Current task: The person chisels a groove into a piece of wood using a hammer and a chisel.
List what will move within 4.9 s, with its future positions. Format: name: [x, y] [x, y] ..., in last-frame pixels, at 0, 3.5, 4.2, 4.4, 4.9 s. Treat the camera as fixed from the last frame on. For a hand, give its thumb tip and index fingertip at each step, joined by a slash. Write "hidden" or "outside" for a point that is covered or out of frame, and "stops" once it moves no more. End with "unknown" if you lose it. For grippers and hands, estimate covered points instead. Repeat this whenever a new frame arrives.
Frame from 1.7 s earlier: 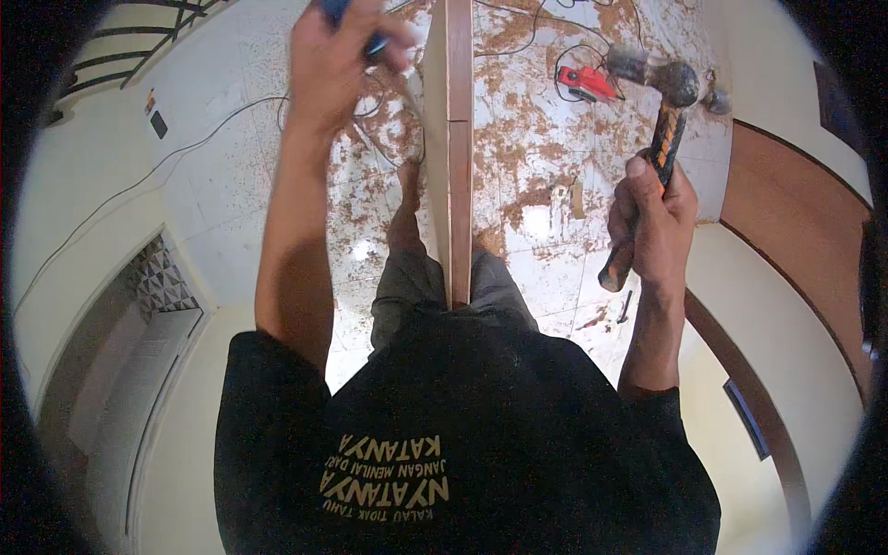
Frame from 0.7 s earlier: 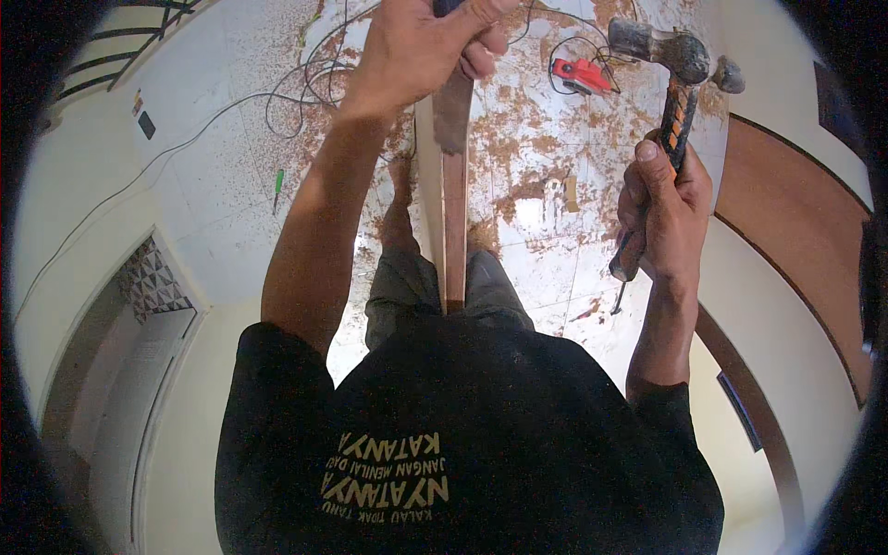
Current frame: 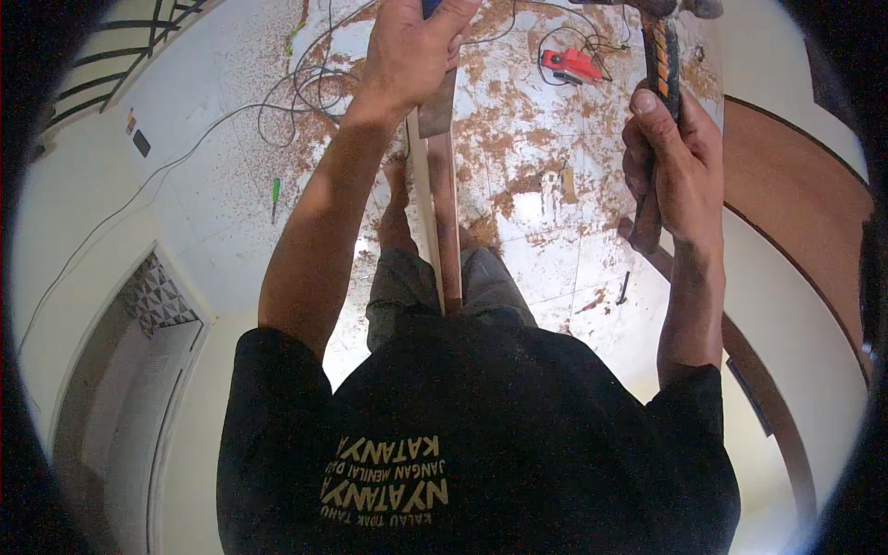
blue-handled chisel: [437, 58] [438, 57] [447, 58] [399, 161] [431, 59]
ball-peen hammer with black and orange handle: [663, 100] outside [703, 17] [731, 48] [736, 108]
left hand: outside/[460, 20] outside/[452, 24] [488, 29]/[466, 51] [447, 116]/[431, 126] [467, 27]/[453, 50]

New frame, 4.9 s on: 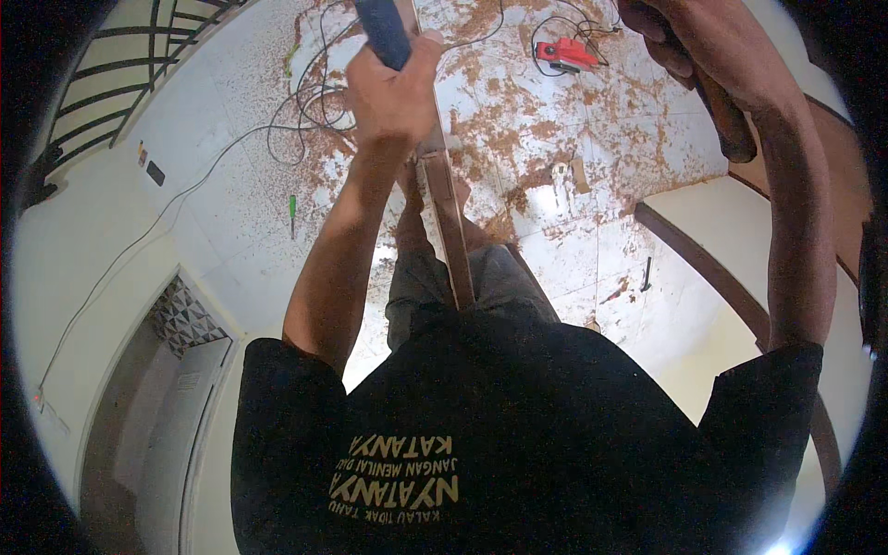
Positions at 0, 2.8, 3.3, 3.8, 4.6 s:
blue-handled chisel: [404, 72] [440, 64] [437, 69] [449, 84] [400, 90]
ball-peen hammer with black and orange handle: [697, 67] hidden [711, 14] [713, 46] [710, 98]
left hand: [431, 37]/[424, 61] [450, 30]/[433, 58] [450, 36]/[439, 57] [463, 49]/[449, 66] [434, 56]/[422, 63]

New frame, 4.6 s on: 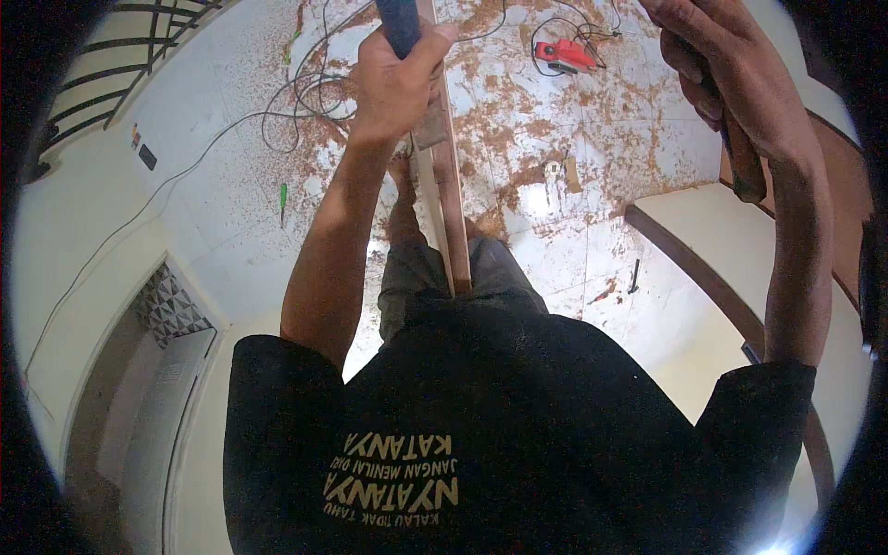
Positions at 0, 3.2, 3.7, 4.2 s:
blue-handled chisel: [412, 67] [442, 66] [449, 70] [439, 75]
ball-peen hammer with black and orange handle: [715, 86] [738, 70] [737, 76] [738, 69]
left hand: [450, 36]/[436, 42] [477, 21]/[453, 54] [482, 34]/[466, 59] [474, 30]/[452, 63]
right hand: outside/[665, 23] outside outside outside

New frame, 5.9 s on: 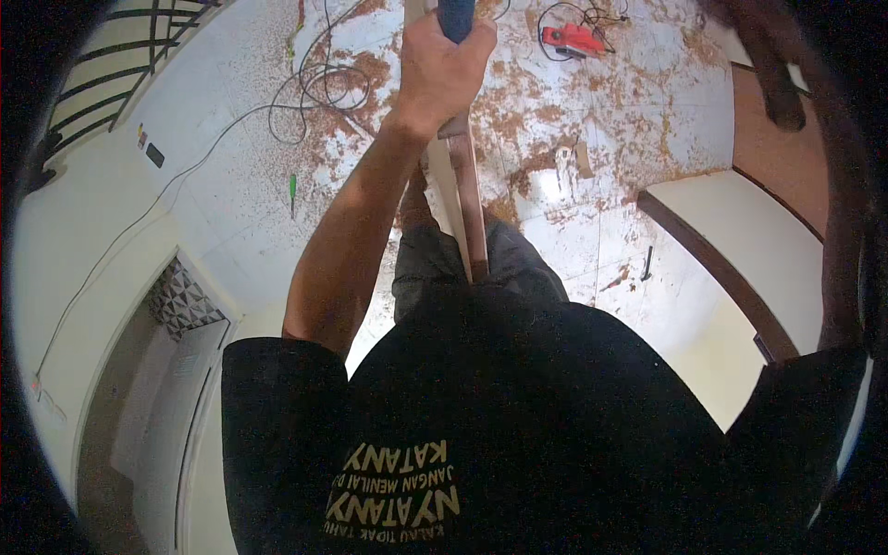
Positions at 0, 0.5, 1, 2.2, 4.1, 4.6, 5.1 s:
blue-handled chisel: [455, 58] [449, 55] [447, 54] [371, 68] [463, 67] [460, 65] [449, 69]
ball-peen hammer with black and orange handle: [763, 58] [735, 46] hidden [690, 39] [733, 71] [730, 57] [697, 38]
left hand: [490, 21]/[465, 49] [483, 14]/[459, 38] [475, 21]/[459, 43] [408, 32]/[398, 58] [502, 35]/[469, 64] [491, 30]/[469, 53] [482, 32]/[464, 54]

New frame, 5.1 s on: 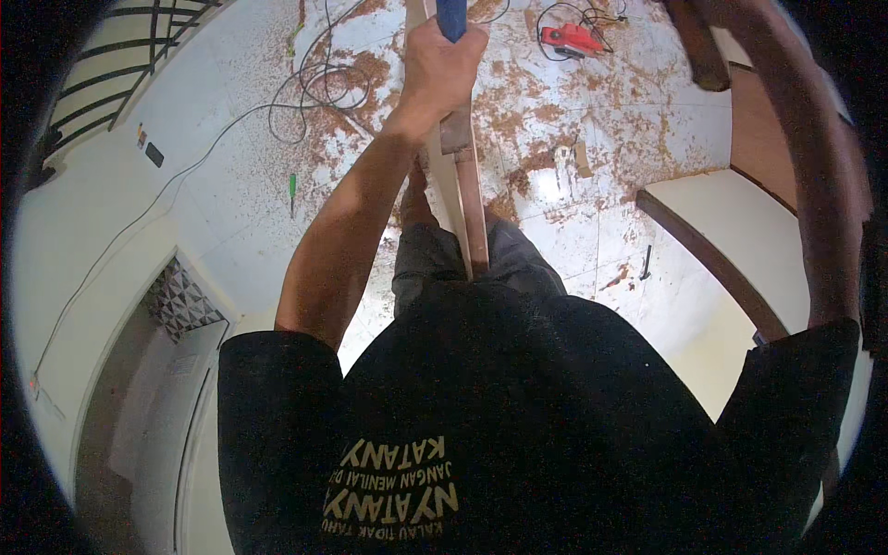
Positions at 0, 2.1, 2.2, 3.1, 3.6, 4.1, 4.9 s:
blue-handled chisel: [454, 67] [440, 81] [469, 72] [460, 74] [461, 72] [466, 76] [448, 74]
ball-peen hammer with black and orange handle: [694, 35] [686, 51] [725, 69] [730, 101] [732, 63] [713, 48] [690, 89]
left hand: [486, 31]/[468, 52] [479, 44]/[466, 67] [487, 43]/[474, 66] [492, 51]/[473, 71] [498, 45]/[481, 63] [499, 46]/[485, 68] [486, 44]/[473, 71]
right hand: outside outside outside outside outside outside outside/[644, 27]

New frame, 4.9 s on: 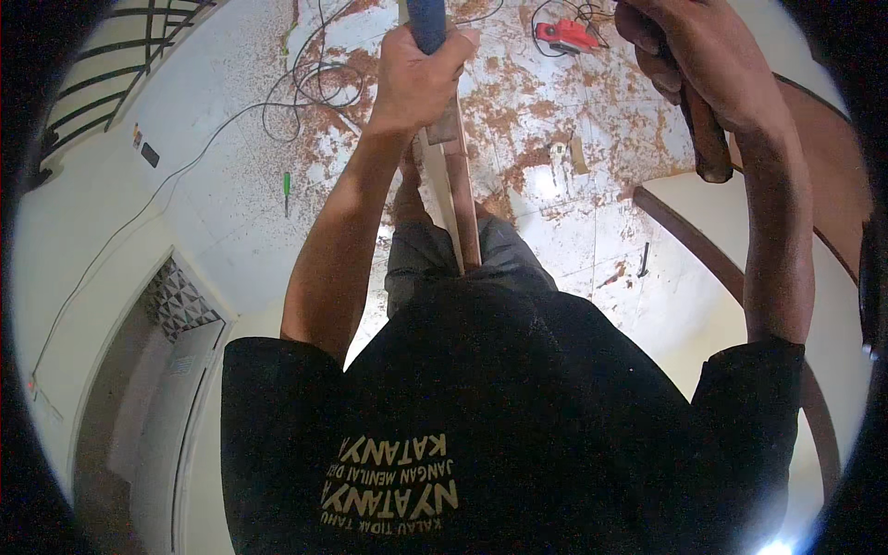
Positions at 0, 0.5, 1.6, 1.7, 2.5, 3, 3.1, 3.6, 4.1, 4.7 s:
blue-handled chisel: [433, 67] [434, 74] [437, 71] [453, 67] [445, 67] [370, 126] [402, 130] [402, 108] [504, 194] [490, 192]
ball-peen hammer with black and orange handle: [680, 69] [665, 59] [681, 63] [716, 47] [648, 1] [676, 64] [659, 77] [648, 161] [613, 196] [543, 210]
left hand: [470, 35]/[458, 63] [470, 48]/[458, 69] [479, 47]/[465, 64] [484, 41]/[471, 59] [474, 34]/[466, 55] [420, 140]/[413, 129] [440, 143]/[412, 146] [429, 123]/[405, 134] [534, 210]/[528, 196] [478, 170]/[500, 172]
right hand: outside/[629, 7] outside/[592, 1] outside/[607, 16] outside outside outside/[644, 13] [617, 2]/[621, 37] [634, 153]/[634, 175] [611, 193]/[589, 200] [511, 241]/[533, 216]

